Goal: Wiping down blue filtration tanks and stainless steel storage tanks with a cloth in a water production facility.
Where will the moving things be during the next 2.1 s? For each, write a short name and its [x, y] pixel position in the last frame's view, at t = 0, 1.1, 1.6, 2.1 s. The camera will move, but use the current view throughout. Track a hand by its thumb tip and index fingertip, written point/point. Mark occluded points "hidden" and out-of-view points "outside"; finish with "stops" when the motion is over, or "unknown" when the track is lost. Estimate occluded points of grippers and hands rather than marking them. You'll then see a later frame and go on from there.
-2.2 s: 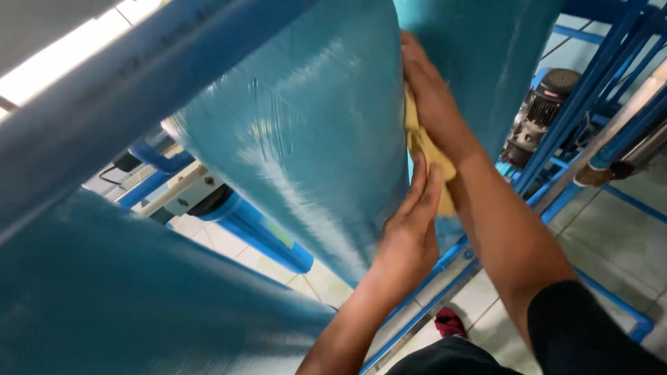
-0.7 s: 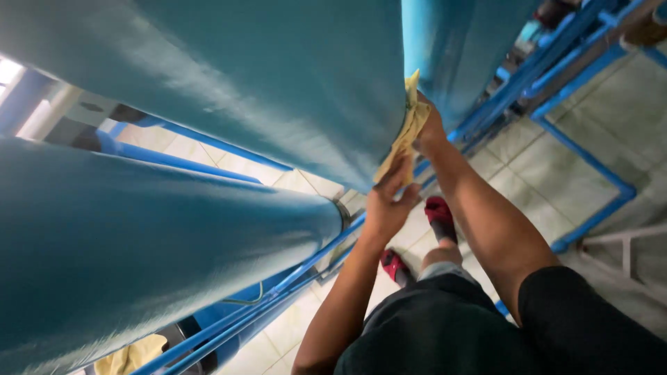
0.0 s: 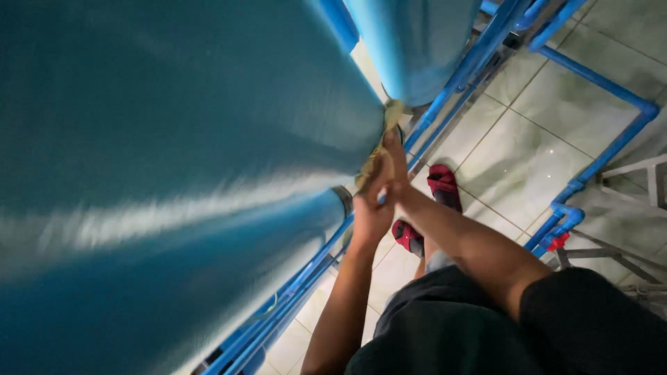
yellow cloth: [379, 146] outside hidden hidden
left hand: [396, 186]/[387, 159] outside unknown
right hand: [390, 137]/[380, 127] outside unknown

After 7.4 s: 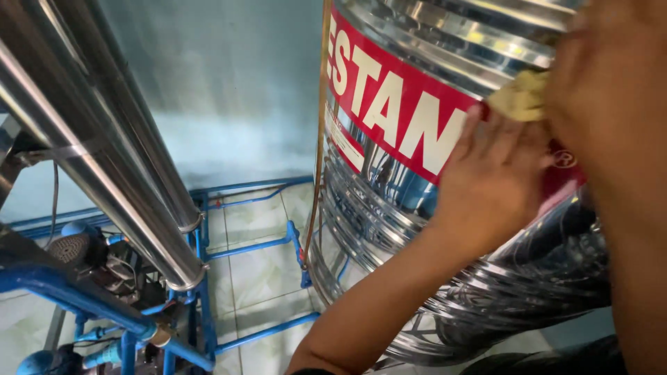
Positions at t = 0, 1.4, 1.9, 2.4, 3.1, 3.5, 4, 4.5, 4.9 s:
yellow cloth: [523, 96] [509, 171] [513, 196] [326, 90] [445, 195] [497, 242] [353, 155] [322, 164] [459, 264]
left hand: [552, 164]/[542, 131] [511, 250]/[516, 222] [462, 253]/[468, 229] [350, 170]/[346, 153] [439, 272]/[428, 229] [467, 308]/[460, 265] [363, 215]/[363, 196] [347, 205]/[342, 191] [446, 337]/[438, 296]

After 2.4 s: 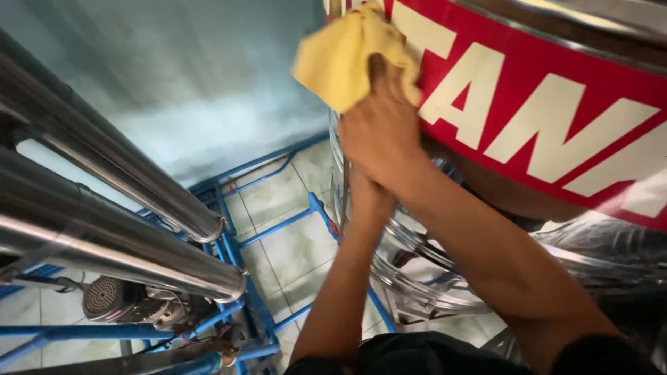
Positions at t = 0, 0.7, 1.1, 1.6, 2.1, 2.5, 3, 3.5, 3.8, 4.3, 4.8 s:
yellow cloth: [349, 57] [565, 190] [641, 235] [393, 130] [356, 149] [565, 253] [483, 219] [354, 145] [394, 197] [488, 262] [371, 189]
left hand: [401, 158]/[389, 135] [551, 276]/[530, 227] [591, 310]/[578, 262] [417, 198]/[411, 175] [395, 189]/[384, 173] [548, 327]/[530, 280] [470, 264]/[458, 239] [346, 184]/[363, 172] [389, 234]/[389, 217] [499, 309]/[478, 281] [372, 220]/[369, 208]
right hand: [347, 112]/[352, 75] [518, 235]/[530, 197] [602, 262]/[630, 232] [377, 178]/[376, 157] [365, 185]/[364, 168] [518, 294]/[531, 266] [465, 255]/[469, 228] [342, 184]/[344, 159] [388, 236]/[383, 219] [472, 279]/[473, 261] [361, 221]/[358, 199]

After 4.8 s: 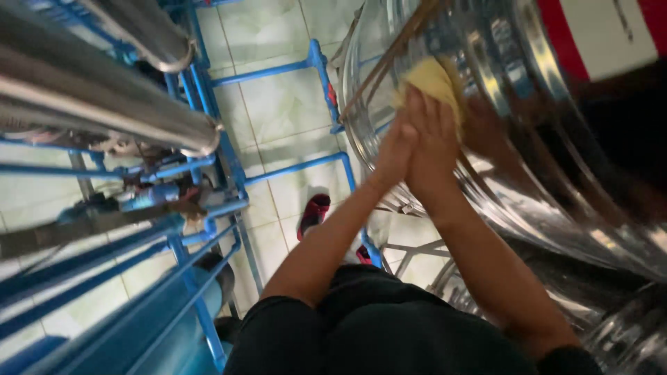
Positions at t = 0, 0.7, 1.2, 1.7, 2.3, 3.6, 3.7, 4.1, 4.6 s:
yellow cloth: [429, 83] [438, 130] [506, 232] [399, 119] [403, 136] [389, 148] [412, 182] [393, 166] [356, 133]
left hand: [411, 130]/[408, 107] [428, 172]/[419, 149] [504, 266]/[493, 243] [381, 130]/[397, 125] [400, 156]/[402, 155] [385, 162]/[390, 155] [410, 198]/[412, 188] [391, 178]/[397, 172] [344, 147]/[360, 142]
right hand: [401, 129]/[407, 95] [410, 172]/[415, 142] [482, 260]/[497, 234] [388, 158]/[387, 130] [389, 173]/[390, 149] [379, 177]/[379, 156] [399, 210]/[399, 187] [388, 195]/[387, 174] [354, 159]/[353, 143]

